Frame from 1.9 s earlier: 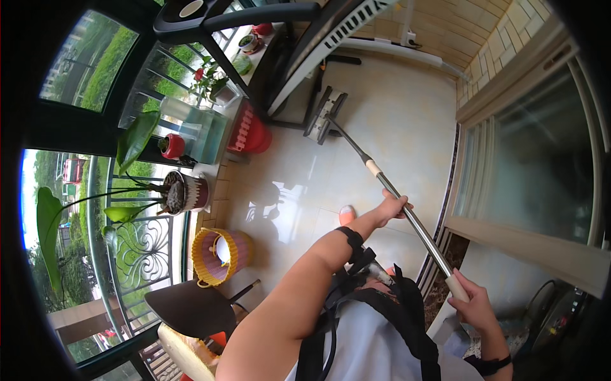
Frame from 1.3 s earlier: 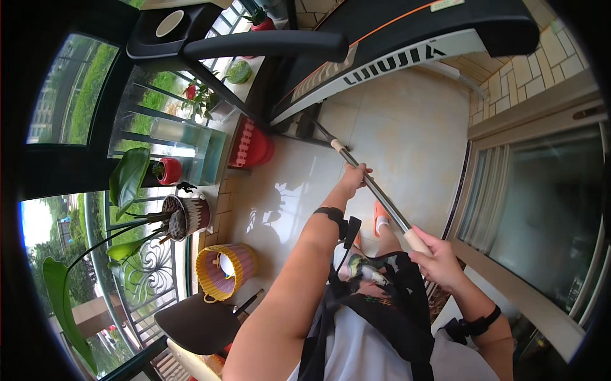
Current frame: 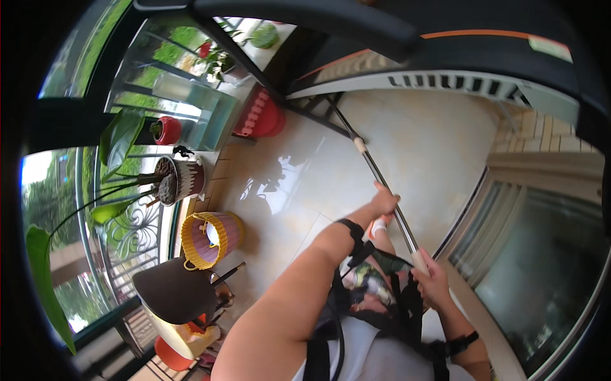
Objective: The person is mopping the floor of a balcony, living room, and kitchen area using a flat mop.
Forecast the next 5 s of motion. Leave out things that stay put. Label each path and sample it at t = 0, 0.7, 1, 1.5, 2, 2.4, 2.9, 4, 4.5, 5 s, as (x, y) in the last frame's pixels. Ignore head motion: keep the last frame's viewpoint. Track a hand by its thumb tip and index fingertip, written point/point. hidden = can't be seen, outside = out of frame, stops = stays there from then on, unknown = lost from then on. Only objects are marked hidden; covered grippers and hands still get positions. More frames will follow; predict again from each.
flat mop with metal pole: (368, 159) (382, 155) (384, 162) (376, 128) (386, 156) (390, 163) (390, 147) (376, 134) (360, 138) (392, 161)
left hand: (397, 197)/(371, 185) (419, 191)/(396, 181) (419, 197)/(397, 187) (399, 155)/(379, 143) (412, 192)/(390, 178) (420, 196)/(396, 187) (413, 180)/(391, 166) (397, 168)/(375, 154) (383, 171)/(363, 159) (425, 192)/(399, 182)
right hand: (414, 272)/(422, 250) (444, 248)/(447, 229) (443, 254)/(446, 237) (420, 215)/(424, 201) (435, 255)/(437, 239) (448, 264)/(450, 241) (438, 248)/(440, 230) (413, 234)/(418, 217) (398, 245)/(400, 220) (454, 259)/(455, 233)

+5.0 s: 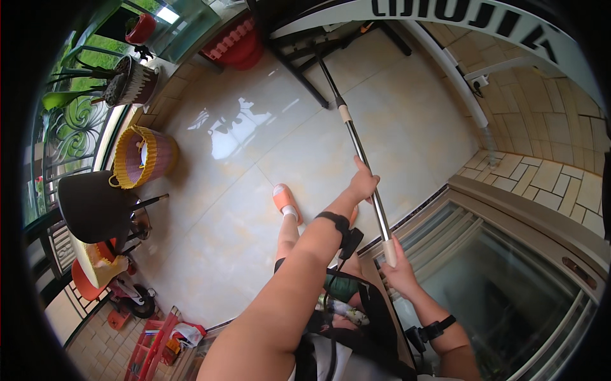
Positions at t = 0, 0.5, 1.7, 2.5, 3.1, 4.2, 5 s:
flat mop with metal pole: (351, 130) (358, 123) (360, 100) (355, 118) (344, 199) (296, 257) (368, 229)
left hand: (375, 179)/(350, 158) (390, 168)/(364, 150) (382, 140)/(367, 128) (384, 162)/(366, 148) (382, 223)/(382, 228) (318, 276)/(309, 276) (364, 232)/(355, 236)
right hand: (383, 264)/(393, 235) (398, 261)/(411, 228) (377, 218)/(390, 201) (392, 267)/(404, 232) (424, 343)/(429, 304) (320, 370)/(331, 351) (336, 336)/(354, 323)

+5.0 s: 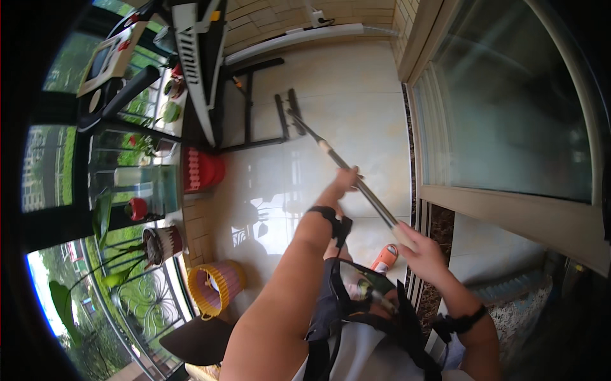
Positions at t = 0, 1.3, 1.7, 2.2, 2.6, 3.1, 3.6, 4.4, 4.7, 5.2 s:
flat mop with metal pole: (334, 156) (335, 61) (378, 66) (402, 190) (398, 315) (395, 249) (381, 342) (376, 307) (331, 286) (347, 311)
left hand: (356, 166)/(359, 176) (348, 90)/(340, 92) (391, 100)/(380, 99) (409, 230)/(391, 208) (402, 354)/(385, 344) (389, 254)/(378, 234) (378, 356)/(378, 347) (379, 321)/(378, 314) (341, 294)/(341, 278) (362, 304)/(360, 308)
right hand: (400, 247)/(402, 222) (358, 110)/(358, 109) (405, 128)/(408, 129) (408, 309)/(420, 292) outside (382, 350)/(389, 333) outside outside (349, 368)/(341, 368) (404, 370)/(403, 360)

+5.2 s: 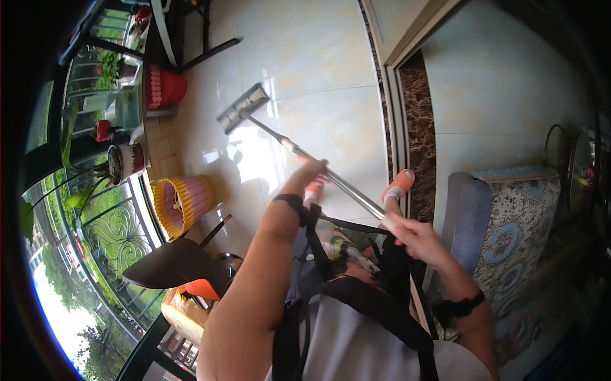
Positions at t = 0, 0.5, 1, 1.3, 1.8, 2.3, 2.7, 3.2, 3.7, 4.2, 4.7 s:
flat mop with metal pole: (299, 152) (447, 147) (326, 125) (274, 174) (387, 136) (461, 141) (428, 193) (382, 275) (385, 283) (401, 256) (386, 307)
left hand: (325, 162)/(326, 172) (468, 166)/(454, 169) (362, 138)/(332, 138) (306, 174)/(285, 181) (398, 134)/(402, 141) (474, 155)/(454, 155) (456, 189)/(432, 194) (393, 245)/(395, 249) (388, 242)/(400, 238) (405, 191)/(416, 180) (374, 289)/(378, 282)
right hand: (398, 230)/(392, 216) (527, 260)/(526, 244) (448, 211)/(437, 200) (380, 212)/(374, 202) (516, 183)/(507, 163) (547, 229)/(539, 216) (543, 241)/(532, 233) (466, 261)/(458, 246) (460, 276)/(444, 260) (569, 283)/(539, 239) (411, 338)/(405, 319)

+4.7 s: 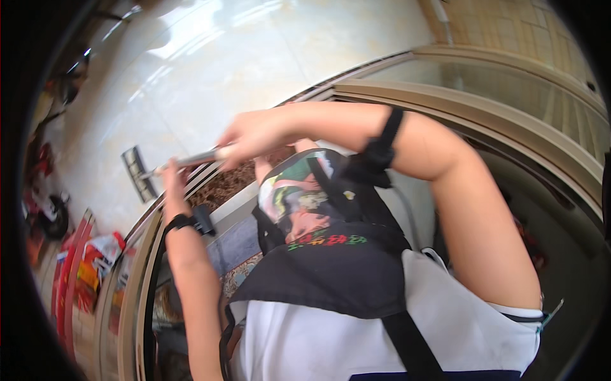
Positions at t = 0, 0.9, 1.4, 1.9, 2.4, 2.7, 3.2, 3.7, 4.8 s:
flat mop with metal pole: (183, 163) (211, 101) (134, 102) (194, 61) outside (264, 49) (320, 33) outside (444, 16)
left hand: (172, 157)/(178, 158) (198, 94)/(218, 99) (174, 93)/(183, 91) (210, 57)/(220, 52) outside (277, 33)/(256, 56) (328, 24)/(306, 52) outside/(417, 6) (448, 6)/(434, 18)
right hand: (226, 168)/(224, 156) (439, 33)/(380, 19) unknown

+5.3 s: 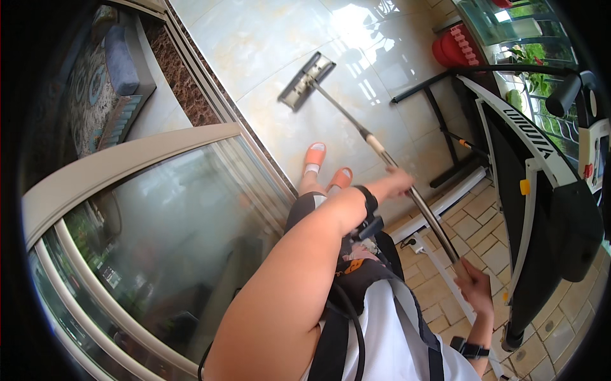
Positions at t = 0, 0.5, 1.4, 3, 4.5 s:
flat mop with metal pole: (385, 156) (294, 70) (412, 185) outside outside
left hand: (413, 182)/(388, 167) (317, 97)/(291, 79) (431, 199)/(428, 204) (378, 19)/(376, 25) outside
right hand: (458, 283)/(462, 263) (342, 166)/(347, 148) (485, 310)/(483, 292) (454, 28)/(447, 17) outside

